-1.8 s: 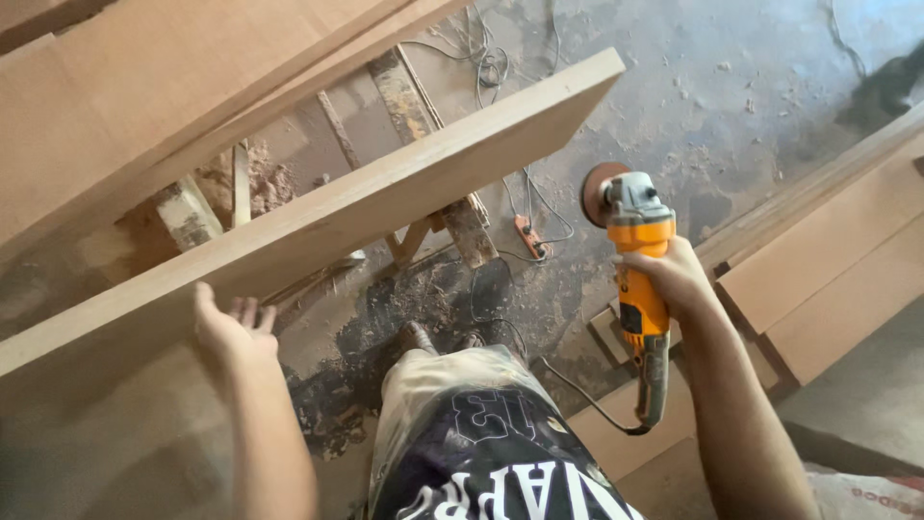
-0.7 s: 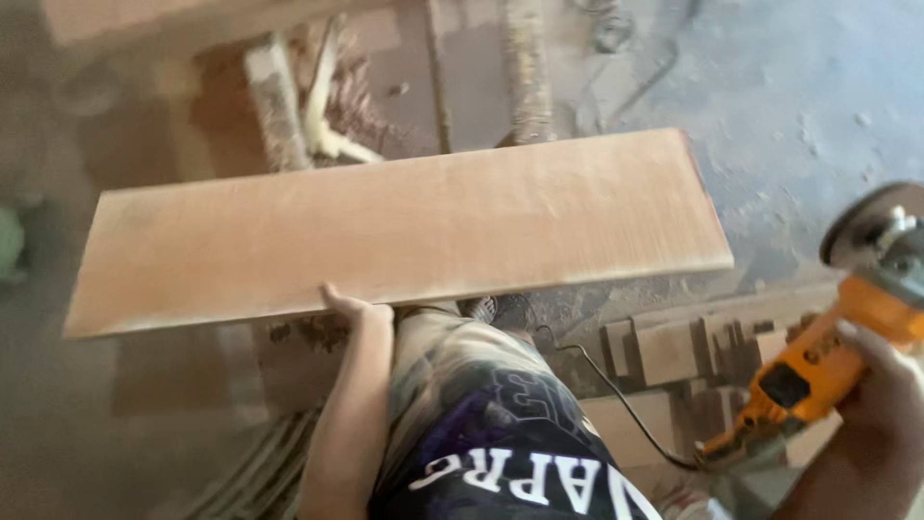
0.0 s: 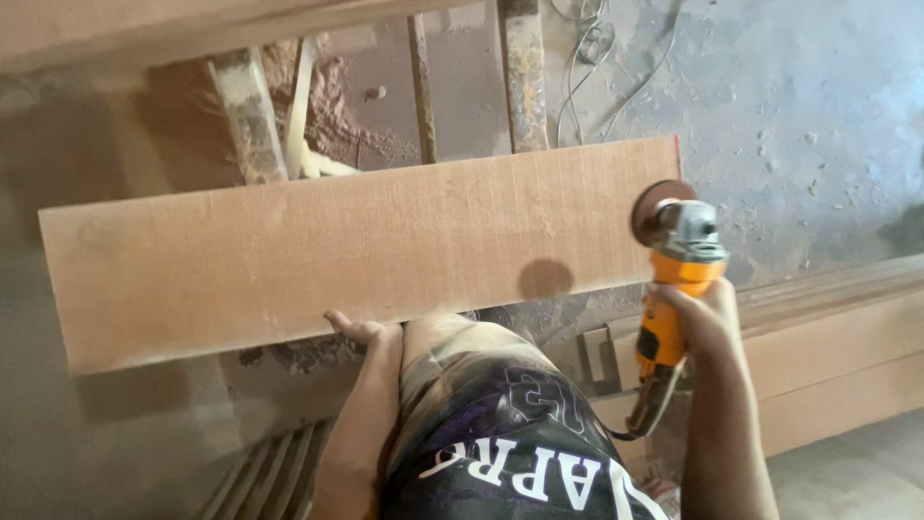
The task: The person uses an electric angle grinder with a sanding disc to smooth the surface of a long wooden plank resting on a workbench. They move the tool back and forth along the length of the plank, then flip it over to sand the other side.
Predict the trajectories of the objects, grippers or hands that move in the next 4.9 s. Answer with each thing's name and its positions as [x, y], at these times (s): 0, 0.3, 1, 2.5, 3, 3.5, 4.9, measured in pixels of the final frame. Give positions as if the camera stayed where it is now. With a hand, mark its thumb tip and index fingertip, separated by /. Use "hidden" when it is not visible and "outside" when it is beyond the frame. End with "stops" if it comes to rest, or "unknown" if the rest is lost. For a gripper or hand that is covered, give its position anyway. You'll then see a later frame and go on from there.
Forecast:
orange angle grinder with sanding disc: [679, 289] [639, 288] [621, 312] [450, 299] [359, 300] [360, 314] [358, 282]
long wide wooden plank: [372, 253] [358, 235] [370, 201] [342, 207] stops
left hand: [324, 317]/[337, 305] [312, 297]/[331, 281] [321, 259]/[335, 253] [452, 316]/[463, 329] [351, 323]/[382, 329] [360, 338]/[373, 330] [345, 295]/[382, 320]
right hand: [655, 290]/[661, 277] [619, 289]/[622, 277] [602, 308]/[605, 299] [428, 300]/[432, 292] [327, 315]/[337, 305] [325, 336]/[345, 319] [327, 290]/[336, 283]

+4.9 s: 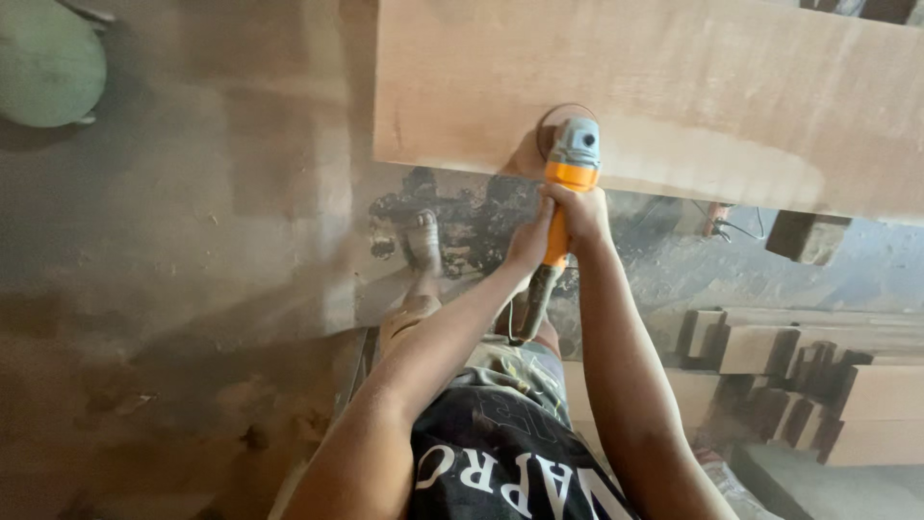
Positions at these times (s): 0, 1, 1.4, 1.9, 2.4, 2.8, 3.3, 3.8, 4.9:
orange angle grinder with sanding disc: [567, 189] [517, 207] [654, 232] [668, 223] [596, 189] [529, 169] [485, 182] [480, 218] [645, 231]
left hand: [546, 200]/[559, 236] [494, 226]/[517, 222] [641, 242]/[635, 274] [651, 232]/[635, 261] [579, 200]/[577, 231] [508, 185]/[534, 223] [463, 197]/[497, 226] [465, 235]/[495, 251] [628, 240]/[612, 271]
right hand: [549, 190]/[552, 186] [497, 217]/[512, 205] [644, 232]/[646, 227] [656, 215]/[656, 208] [577, 185]/[579, 181] [508, 172]/[512, 164] [459, 188]/[466, 180] [453, 228]/[466, 222] [632, 224]/[629, 219]

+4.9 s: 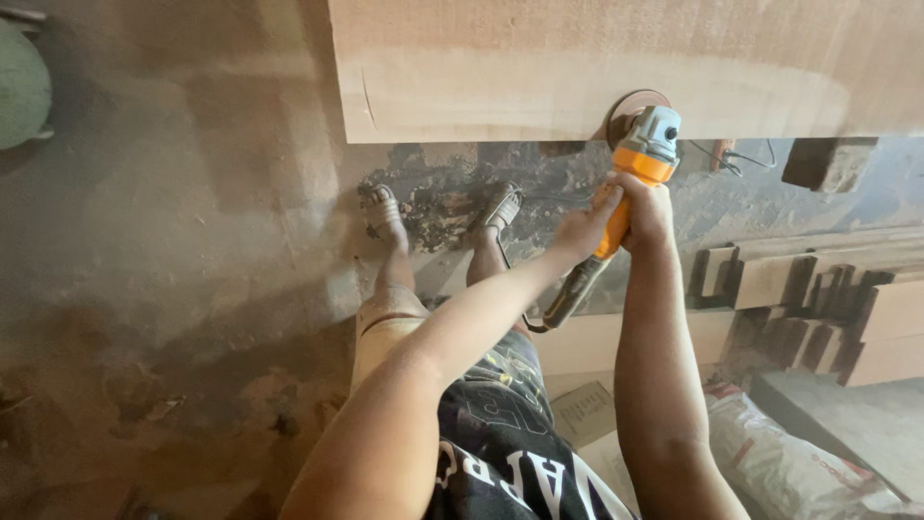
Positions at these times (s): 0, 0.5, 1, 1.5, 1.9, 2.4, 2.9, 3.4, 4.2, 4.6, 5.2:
orange angle grinder with sanding disc: [632, 182] [568, 167] [516, 170] [436, 172] [455, 166] [580, 139] [637, 129] [569, 118] [426, 138] [487, 155] [648, 158]
left hand: [616, 194]/[602, 229] [549, 182]/[555, 213] [496, 183]/[518, 221] [413, 190]/[450, 191] [434, 183]/[461, 177] [557, 155]/[562, 172] [620, 133]/[605, 157] [552, 133]/[551, 148] [403, 159]/[436, 160] [463, 175]/[491, 173] [633, 160]/[617, 193]
right hand: [616, 176]/[613, 172] [546, 165]/[547, 161] [489, 172]/[495, 169] [404, 185]/[417, 175] [432, 175]/[450, 165] [566, 138]/[567, 136] [619, 123]/[620, 122] [549, 114]/[551, 114] [396, 147]/[416, 144] [466, 161]/[480, 156] [632, 152]/[633, 148]

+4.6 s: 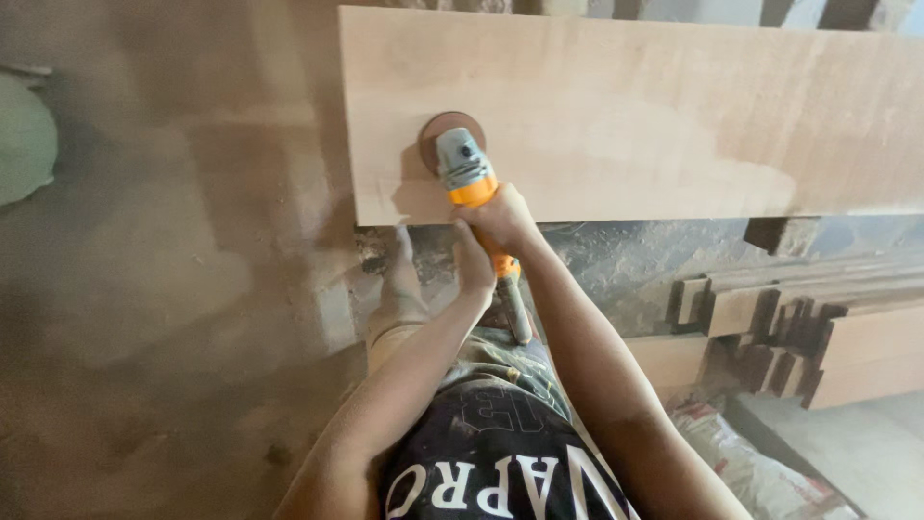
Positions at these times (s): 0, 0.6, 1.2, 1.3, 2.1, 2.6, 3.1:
orange angle grinder with sanding disc: [478, 204] [628, 204] [553, 178] [529, 171] [424, 204] [535, 219] [635, 208]
left hand: [456, 221]/[482, 215] [614, 207]/[601, 232] [536, 187]/[540, 201] [511, 182]/[521, 199] [407, 229]/[425, 218] [511, 232]/[523, 230] [620, 212]/[612, 246]
right hand: [459, 215]/[472, 207] [613, 200]/[613, 195] [537, 178]/[537, 175] [510, 174]/[512, 172] [404, 221]/[422, 209] [520, 225]/[527, 217] [623, 205]/[622, 200]

